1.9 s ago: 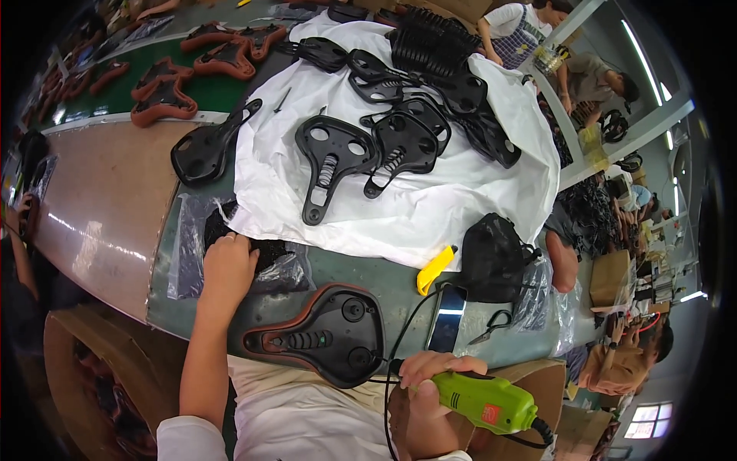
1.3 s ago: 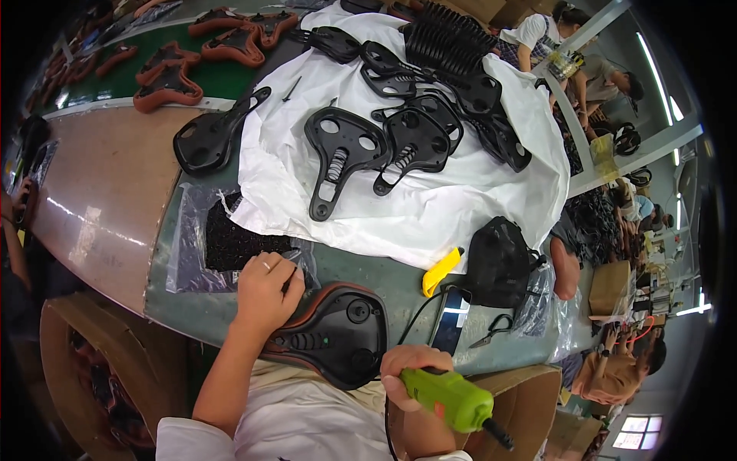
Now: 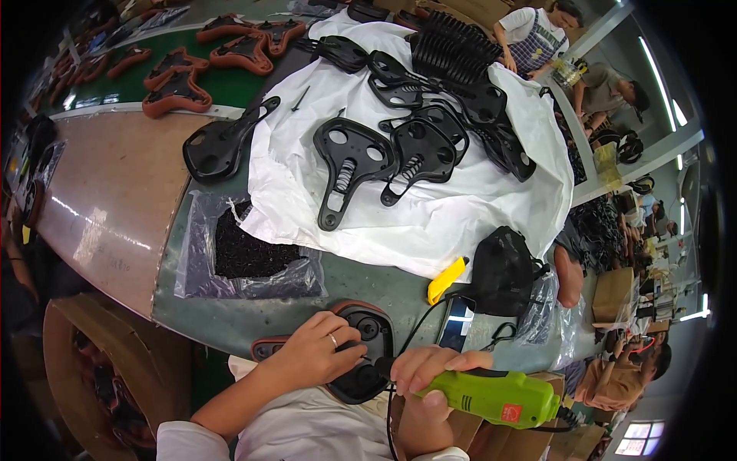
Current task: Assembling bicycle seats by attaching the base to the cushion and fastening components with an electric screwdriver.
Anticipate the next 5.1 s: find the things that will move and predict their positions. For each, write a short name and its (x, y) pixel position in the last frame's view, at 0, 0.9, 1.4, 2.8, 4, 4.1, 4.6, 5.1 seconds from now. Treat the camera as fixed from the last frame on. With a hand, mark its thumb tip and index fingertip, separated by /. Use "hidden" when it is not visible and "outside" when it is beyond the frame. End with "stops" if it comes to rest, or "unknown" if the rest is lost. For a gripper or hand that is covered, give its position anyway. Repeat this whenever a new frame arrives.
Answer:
green electric screwdriver: (495, 396) (454, 354) (479, 359) (425, 322) (474, 391) (479, 399) (456, 439) (411, 450)
left hand: (355, 361)/(362, 352) (277, 251)/(271, 248) (328, 313)/(315, 314) (281, 255)/(274, 255) (346, 369)/(345, 362) (347, 373)/(347, 366) (347, 397)/(357, 354) (349, 397)/(357, 353)
right hand: (421, 397)/(460, 363) (388, 335)/(417, 321) (403, 347)/(439, 326) (348, 306)/(378, 287) (387, 384)/(427, 357) (398, 393)/(435, 365) (383, 426)/(416, 405) (344, 425)/(365, 415)

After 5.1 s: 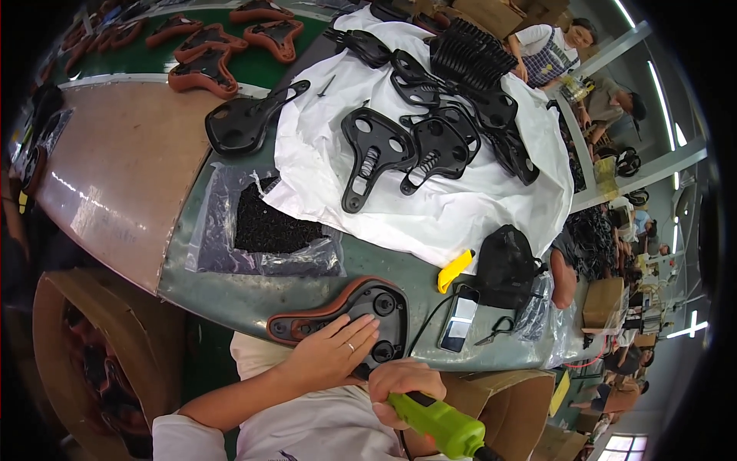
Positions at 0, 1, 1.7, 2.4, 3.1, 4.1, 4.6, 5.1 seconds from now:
green electric screwdriver: (438, 423) hidden hidden hidden (463, 337) (523, 367) (537, 398) (540, 410)
brown saddle with black base attached: (355, 320) (531, 445) (531, 445) (531, 445) (531, 445) hidden hidden hidden
brown saddle cushion with green dot: (203, 74) (203, 74) (203, 74) hidden hidden (213, 64) (366, 247) (373, 314)
left hand: (360, 379)/(372, 334) (339, 279)/(334, 273) (290, 228)/(275, 222) (299, 256)/(281, 252) (352, 348)/(355, 340) (212, 90)/(192, 92) (313, 292)/(303, 227) (329, 345)/(343, 314)
right hand: (369, 402)/(394, 388) outside (397, 416)/(409, 405) (421, 374)/(421, 366) (453, 353)/(447, 350) (475, 364)/(497, 348) (505, 380)/(525, 366) (520, 394)/(529, 378)

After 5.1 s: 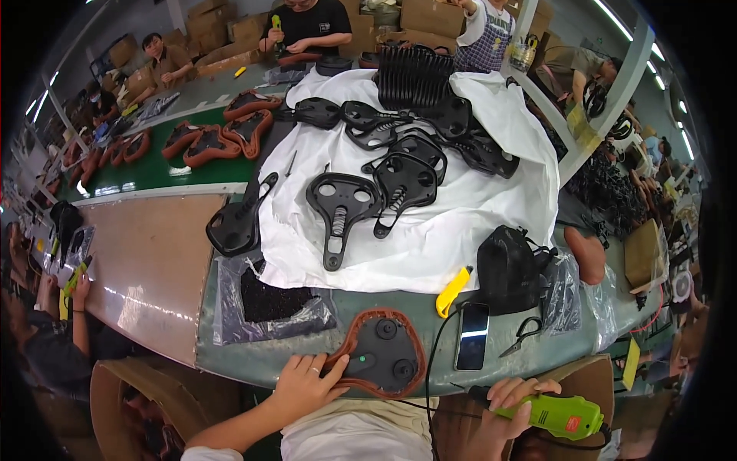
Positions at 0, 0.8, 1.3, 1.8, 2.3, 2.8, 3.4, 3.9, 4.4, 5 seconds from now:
green electric screwdriver: (558, 415) (551, 409) (552, 404) (551, 405) (555, 419) (537, 428) (406, 434) (338, 415) (356, 394) (463, 372)
brown saddle cushion with green dot: (374, 355) (377, 353) (380, 356) (375, 358) (375, 358) (376, 358) (380, 353) (376, 346) (379, 344) (352, 365)
black plastic saddle base: (342, 205) (342, 205) (342, 205) (342, 205) (342, 215) (372, 359) (373, 355) (376, 348) (385, 344) (359, 367)
left hand: (344, 389)/(347, 360) (344, 357)/(340, 352) (352, 348)/(335, 351) (338, 268)/(330, 254) (324, 285)/(314, 283) (332, 390)/(323, 367) (330, 391)/(325, 365) (331, 389)/(328, 364) (334, 391)/(323, 358) (299, 358)/(293, 341)
right hand: (528, 403)/(541, 383) (517, 400)/(534, 382) (515, 396)/(532, 377) (514, 399)/(530, 379) (525, 407)/(542, 386) (501, 417)/(520, 392) (352, 433)/(377, 397) (296, 401)/(300, 381) (302, 386)/(320, 368) (401, 369)/(431, 346)

